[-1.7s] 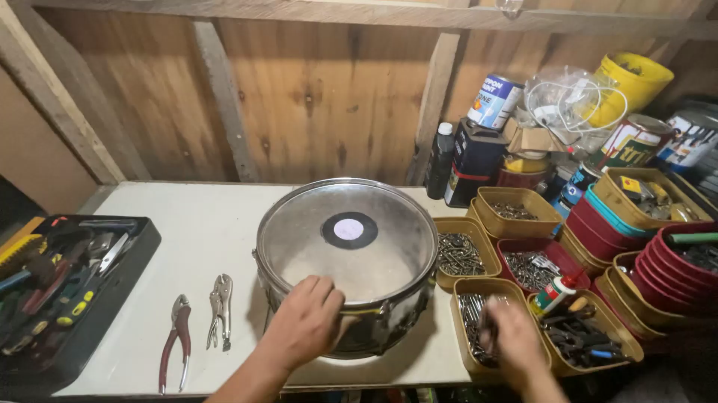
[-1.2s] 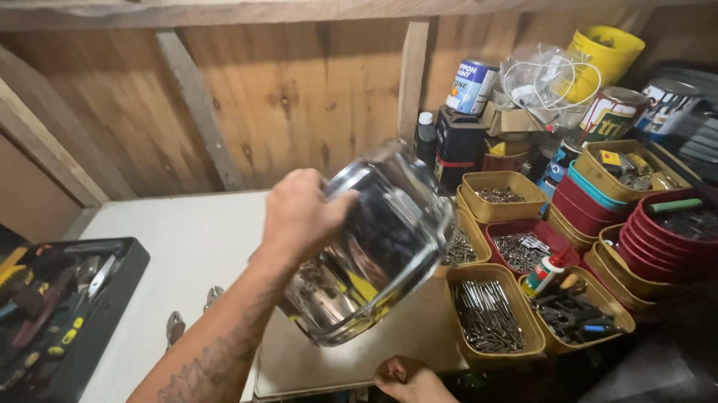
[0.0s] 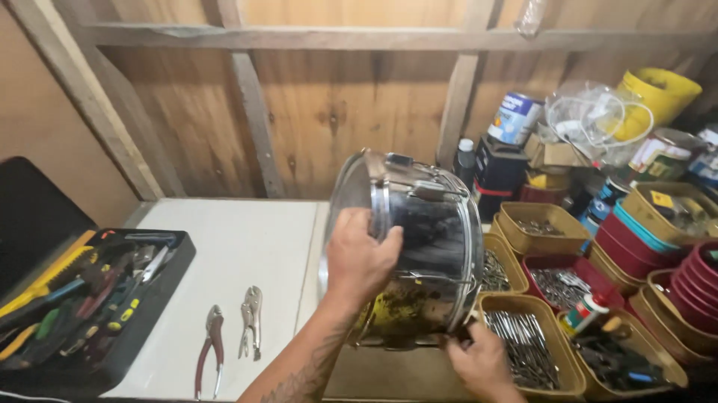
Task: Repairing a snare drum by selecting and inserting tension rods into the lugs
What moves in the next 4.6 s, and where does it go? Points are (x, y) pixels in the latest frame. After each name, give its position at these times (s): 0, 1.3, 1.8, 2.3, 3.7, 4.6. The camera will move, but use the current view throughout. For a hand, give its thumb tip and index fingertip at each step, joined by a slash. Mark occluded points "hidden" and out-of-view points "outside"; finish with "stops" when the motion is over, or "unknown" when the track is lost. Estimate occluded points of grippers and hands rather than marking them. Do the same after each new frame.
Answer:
chrome snare drum: (404, 252) (374, 277) (377, 274) (377, 274) (369, 268) (369, 269)
left hand: (396, 228)/(381, 236) (391, 390)/(388, 390) (355, 387)/(357, 384) (339, 372)/(340, 364) (381, 345)/(380, 322) (383, 345)/(380, 322)
right hand: (447, 339)/(451, 337) (446, 318)/(446, 298) (454, 330)/(458, 310) outside (472, 283)/(458, 270) (454, 266)/(454, 271)

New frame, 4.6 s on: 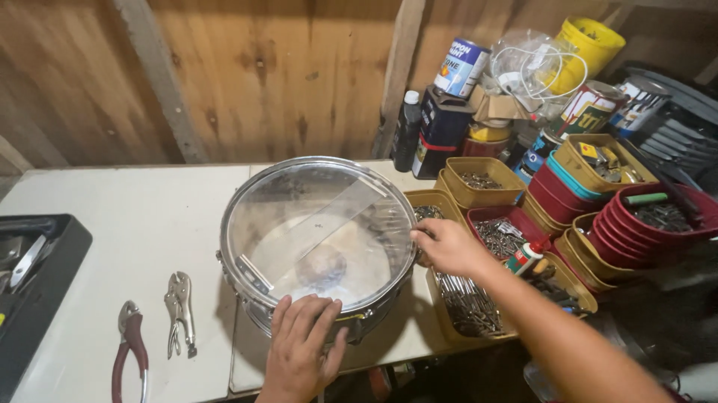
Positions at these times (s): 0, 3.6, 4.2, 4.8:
long-handled socket wrench: hidden (524, 260) (482, 264) (496, 271)
steel tension rod: (416, 235) (430, 249) stops
left hand: (343, 328)/(338, 305) (327, 346)/(308, 313) (337, 339)/(327, 326) (338, 339)/(328, 324)
right hand: (412, 232)/(411, 237) (584, 295)/(581, 283) (521, 279)/(515, 270) (550, 268)/(536, 264)

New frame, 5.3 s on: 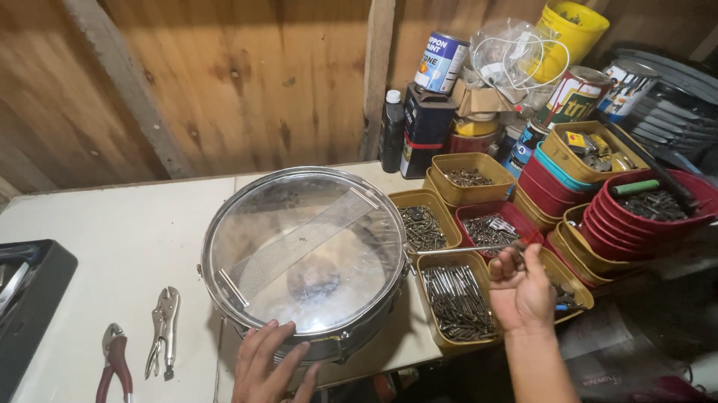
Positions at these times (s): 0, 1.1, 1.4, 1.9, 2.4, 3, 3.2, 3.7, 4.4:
long-handled socket wrench: (477, 250) (472, 309) (444, 325) (344, 250) (442, 234) (400, 296) (315, 286) (410, 215) (421, 298)
steel tension rod: (408, 261) (409, 269) (412, 270) (409, 269) (406, 267) (393, 254) stops
left hand: (319, 366)/(307, 347) (319, 353)/(306, 334) (325, 339)/(311, 334) (328, 349)/(310, 334) (327, 342)/(305, 332) (336, 332)/(317, 322) (325, 332)/(315, 322) (334, 331)/(315, 324) (337, 329)/(318, 322)
right hand: (536, 244)/(518, 247) (505, 339)/(511, 326) outside/(451, 360) (305, 254)/(307, 251) (461, 192)/(464, 199) (398, 361)/(383, 346) (316, 293)/(308, 283) (400, 185)/(400, 181) (432, 375)/(438, 353)

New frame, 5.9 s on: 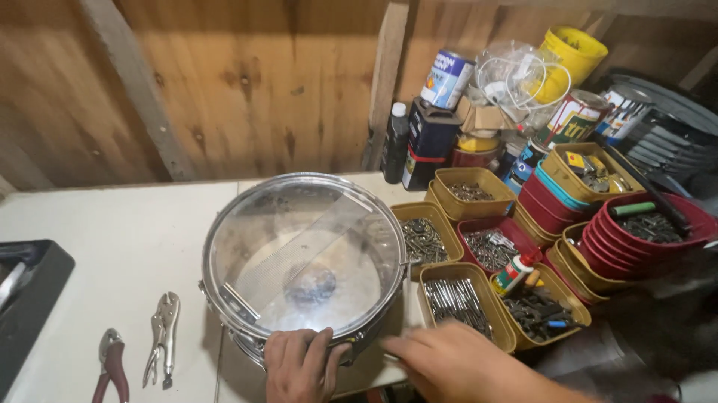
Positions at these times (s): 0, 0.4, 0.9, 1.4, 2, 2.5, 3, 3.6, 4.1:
long-handled socket wrench: (404, 308) (381, 231) (458, 272) (403, 311) (364, 299) (351, 243) (420, 221) (460, 289) (359, 287)
right hand: (404, 364)/(393, 344) (338, 203)/(341, 189) (488, 282)/(491, 264) (398, 384)/(389, 370) (349, 346)/(334, 338) (330, 248)/(307, 238) (429, 199)/(418, 186) (550, 343)/(485, 307) (337, 307)/(350, 303)

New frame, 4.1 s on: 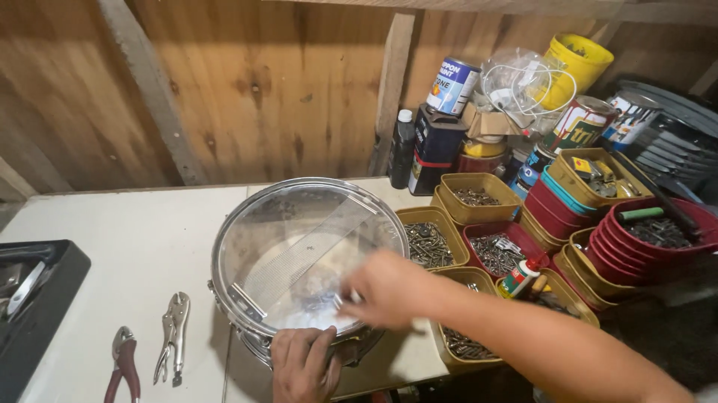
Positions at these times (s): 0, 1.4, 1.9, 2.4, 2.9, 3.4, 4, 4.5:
long-handled socket wrench: (365, 289) (477, 292) (447, 287) (478, 299) (509, 244) (491, 222) (467, 194) (439, 237)
steel tension rod: hidden (396, 267) (392, 293) stops
left hand: (349, 340)/(333, 333) (352, 341)/(333, 335) (351, 342)/(332, 333) (351, 344)/(324, 341) (293, 326)/(278, 345) stops
right hand: (342, 308)/(356, 305) (513, 312)/(515, 309) (447, 303)/(460, 297) (410, 277)/(412, 260) (421, 253)/(417, 238) (411, 246)/(405, 230) (415, 243)/(405, 231) (401, 244)/(409, 237)

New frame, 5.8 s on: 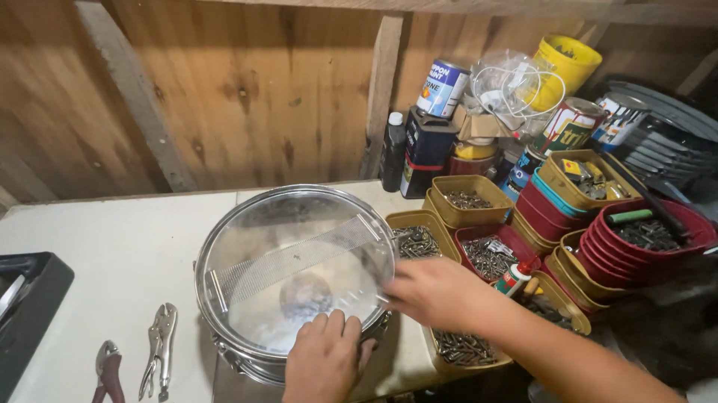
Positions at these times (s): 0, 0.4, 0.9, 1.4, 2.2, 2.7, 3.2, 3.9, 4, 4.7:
long-handled socket wrench: (389, 266) (370, 216) (437, 227) (418, 284) (420, 215) (459, 280) (359, 286) (429, 222) (440, 233) (398, 283)
left hand: (371, 344)/(351, 339) (373, 339)/(345, 340) (375, 341)/(346, 343) (377, 348)/(353, 344) (376, 349)/(345, 351) stops
right hand: (389, 306)/(389, 290) (329, 193)/(330, 171) (460, 205)/(472, 216) (428, 337)/(423, 322) (412, 177)/(418, 174) (495, 323)/(485, 288) (353, 298)/(355, 290) (437, 186)/(449, 199) (462, 211)/(474, 217) (378, 329)/(381, 319)

